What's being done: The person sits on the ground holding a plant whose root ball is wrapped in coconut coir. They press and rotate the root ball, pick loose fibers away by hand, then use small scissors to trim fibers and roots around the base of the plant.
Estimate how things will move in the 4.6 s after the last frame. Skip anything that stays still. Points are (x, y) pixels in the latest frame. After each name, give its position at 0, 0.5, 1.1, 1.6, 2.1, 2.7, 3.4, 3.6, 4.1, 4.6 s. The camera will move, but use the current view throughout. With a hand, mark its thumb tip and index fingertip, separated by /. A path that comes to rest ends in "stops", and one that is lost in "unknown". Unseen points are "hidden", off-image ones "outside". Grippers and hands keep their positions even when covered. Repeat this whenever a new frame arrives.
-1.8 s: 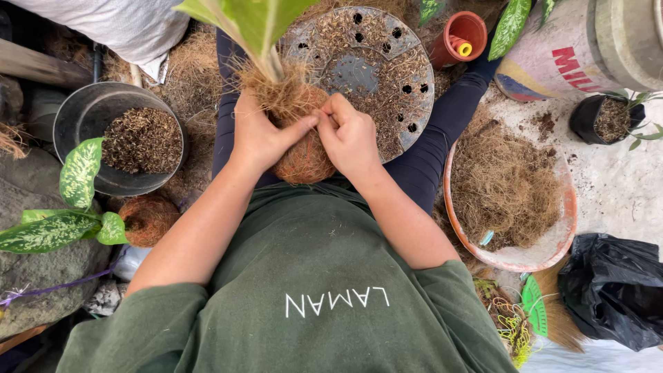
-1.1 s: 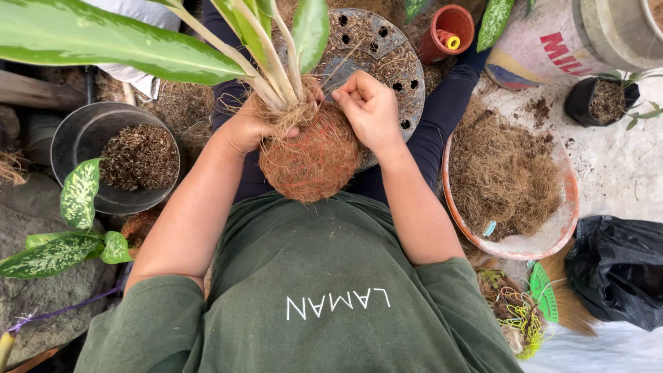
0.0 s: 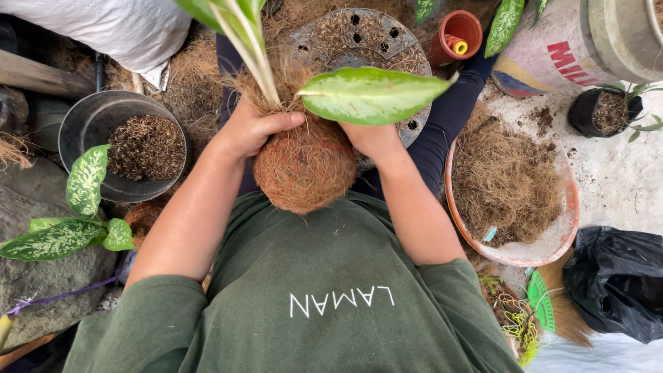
leafy plant with coir-wrapped root ball: (304, 161) (344, 130) (317, 86) (327, 154) (324, 80) (341, 102) (343, 105) (340, 100) (352, 79) (347, 98)
left hand: (298, 120)/(301, 81) (284, 74)/(318, 64) (259, 44)/(253, 37) (298, 107)/(316, 94) (268, 31)/(267, 23) (356, 61)/(334, 35) (306, 72)/(316, 52) (304, 64)/(308, 34) (333, 26)/(346, 17) (336, 55)/(343, 39)
right hand: (329, 106)/(321, 89) (324, 93)/(319, 82) (371, 154)/(368, 150) (359, 78)/(355, 66) (349, 162)/(342, 159) (371, 62)/(370, 65) (385, 70)/(375, 55) (380, 64)/(368, 47) (391, 69)/(392, 36) (335, 98)/(360, 73)

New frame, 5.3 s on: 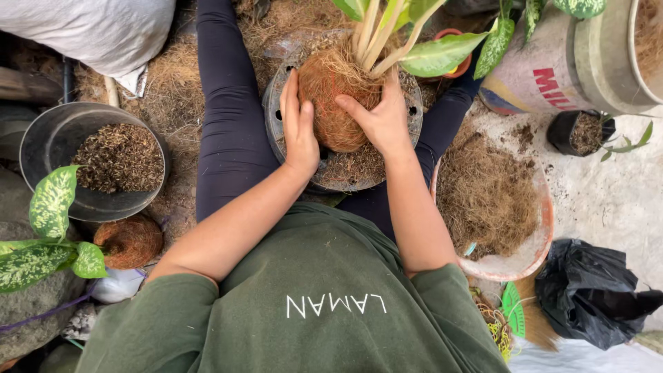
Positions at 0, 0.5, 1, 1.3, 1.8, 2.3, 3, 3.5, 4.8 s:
leafy plant with coir-wrapped root ball: (338, 95) (336, 100) (335, 99) (340, 99) (337, 95) (335, 95) (309, 108) (299, 99) (325, 103)
left hand: (308, 96)/(292, 65) (305, 59)/(321, 45) (285, 82)/(283, 54) (307, 87)/(300, 62) (308, 73)/(307, 45) (299, 58)/(311, 46) (325, 84)/(318, 56) (312, 67)/(308, 40) (314, 85)/(289, 43)
right hand: (335, 102)/(366, 62) (334, 128)/(361, 75) (334, 117)/(358, 74) (329, 115)/(368, 73) (353, 113)/(405, 66) (330, 100)/(367, 54) (291, 123)/(347, 44) (271, 129)/(332, 50) (387, 45)/(354, 24)

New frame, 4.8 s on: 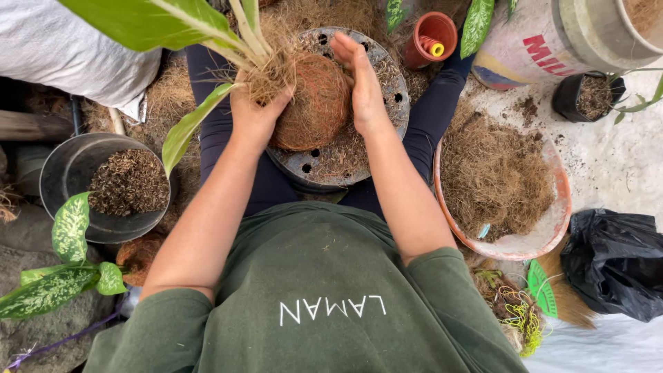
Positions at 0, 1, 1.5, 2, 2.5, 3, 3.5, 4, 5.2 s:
leafy plant with coir-wrapped root ball: (309, 102) (305, 116) (301, 120) (316, 115) (300, 115) (287, 114) (300, 107) (301, 128) (315, 124)
left hand: (295, 85)/(266, 50) (302, 99)/(295, 73) (303, 76)/(290, 51) (311, 106)/(284, 82) (285, 95)/(284, 71) (285, 88)/(282, 69) (258, 74)/(263, 70) (282, 123)/(284, 95) (297, 122)/(273, 97)
right hand: (357, 36)/(325, 21) (325, 99)/(330, 63) (286, 88)/(304, 39) (367, 70)/(336, 64) (319, 126)/(322, 78) (275, 120)/(291, 65) (360, 53)/(330, 45) (326, 120)/(319, 74) (357, 69)/(321, 69)

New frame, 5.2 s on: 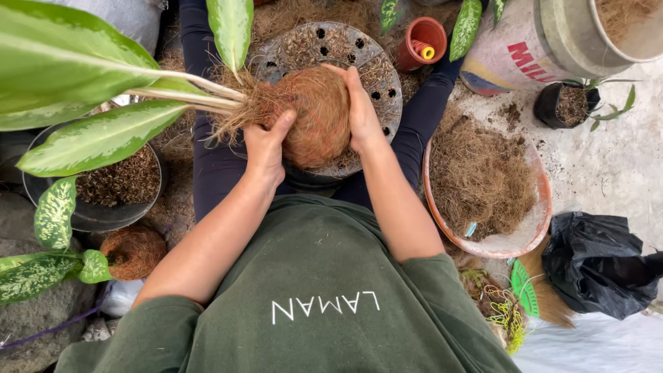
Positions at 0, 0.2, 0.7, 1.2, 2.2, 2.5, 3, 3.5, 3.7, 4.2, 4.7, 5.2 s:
leafy plant with coir-wrapped root ball: (311, 114) (311, 108) (307, 112) (303, 114) (297, 118) (325, 120) (317, 129) (297, 115) (307, 113) (294, 113) (280, 101) (301, 98)
left hand: (294, 111)/(269, 87) (293, 117)/(280, 71) (302, 118)/(291, 79) (299, 103)/(287, 74) (291, 127)/(290, 83) (296, 94)/(280, 76) (307, 116)/(304, 69) (296, 91)/(301, 77) (298, 82)/(300, 70) (266, 70)/(277, 63) (242, 58)/(270, 60) (263, 53)/(275, 55)
right hand: (354, 61)/(318, 61) (368, 85)/(343, 67) (325, 88)/(325, 58) (290, 95)/(301, 58) (302, 100)/(311, 65) (382, 81)/(370, 59) (366, 73)/(328, 87) (296, 122)/(309, 75) (357, 84)/(322, 59) (318, 65)/(298, 41) (322, 60)/(293, 39) (377, 57)/(344, 40)

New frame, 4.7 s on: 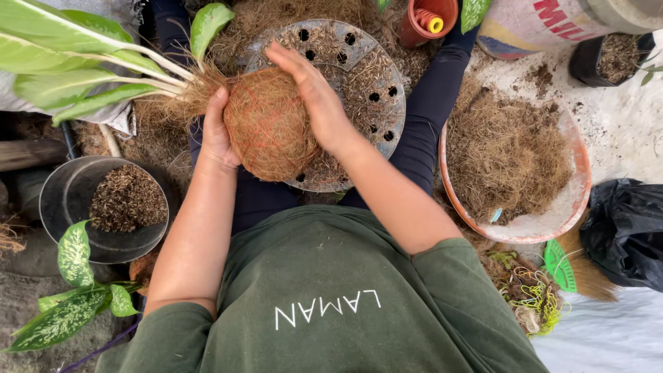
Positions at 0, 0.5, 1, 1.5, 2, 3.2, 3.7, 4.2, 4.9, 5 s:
leafy plant with coir-wrapped root ball: (269, 122) (293, 112) (311, 100) (305, 110) (303, 103) (308, 119) (298, 104) (296, 87) (299, 96) (310, 90)
left hand: (221, 81)/(254, 73) (242, 74)/(258, 68) (320, 76)/(302, 51) (270, 43)/(284, 26) (250, 106)/(238, 73) (285, 60)/(279, 41) (258, 107)/(233, 78) (257, 40)/(263, 11) (281, 94)/(240, 28) (331, 113)/(253, 42)
right hand: (304, 80)/(273, 52) (369, 61)/(331, 40) (344, 42)/(325, 28) (322, 31)/(314, 24) (353, 44)/(334, 4) (291, 115)/(298, 55) (293, 101)/(300, 42) (303, 106)/(355, 27) (326, 91)/(338, 13) (342, 55)/(344, 24)

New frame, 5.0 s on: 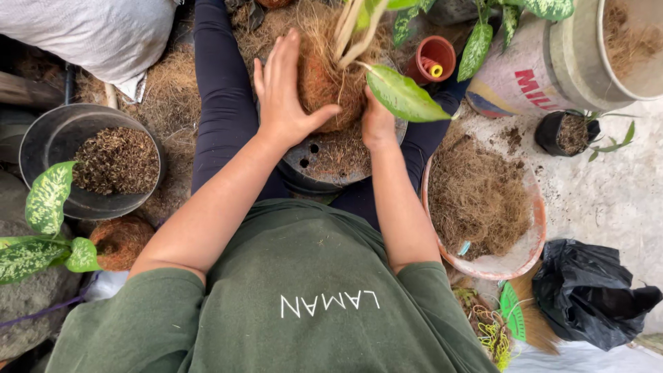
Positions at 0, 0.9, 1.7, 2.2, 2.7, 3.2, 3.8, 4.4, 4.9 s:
leafy plant with coir-wrapped root ball: (331, 85) (278, 86) (268, 98) (279, 140) (302, 187) (291, 141) (278, 152) (301, 163) (289, 139)
left hand: (346, 108)/(295, 30) (252, 74)/(252, 50) (233, 76)/(231, 61) (247, 116)/(254, 102) (296, 180)/(308, 138) (238, 133)/(245, 112) (240, 116)/(257, 104) (238, 136)/(258, 120) (256, 112)/(267, 90)
right hand: (367, 60)/(370, 40) (355, 98)/(338, 67) (346, 111)/(345, 114) (391, 100)/(406, 103) (379, 33)/(383, 38) (321, 118)/(320, 98) (317, 181)/(311, 176) (312, 123)/(311, 103) (324, 176)/(339, 174)

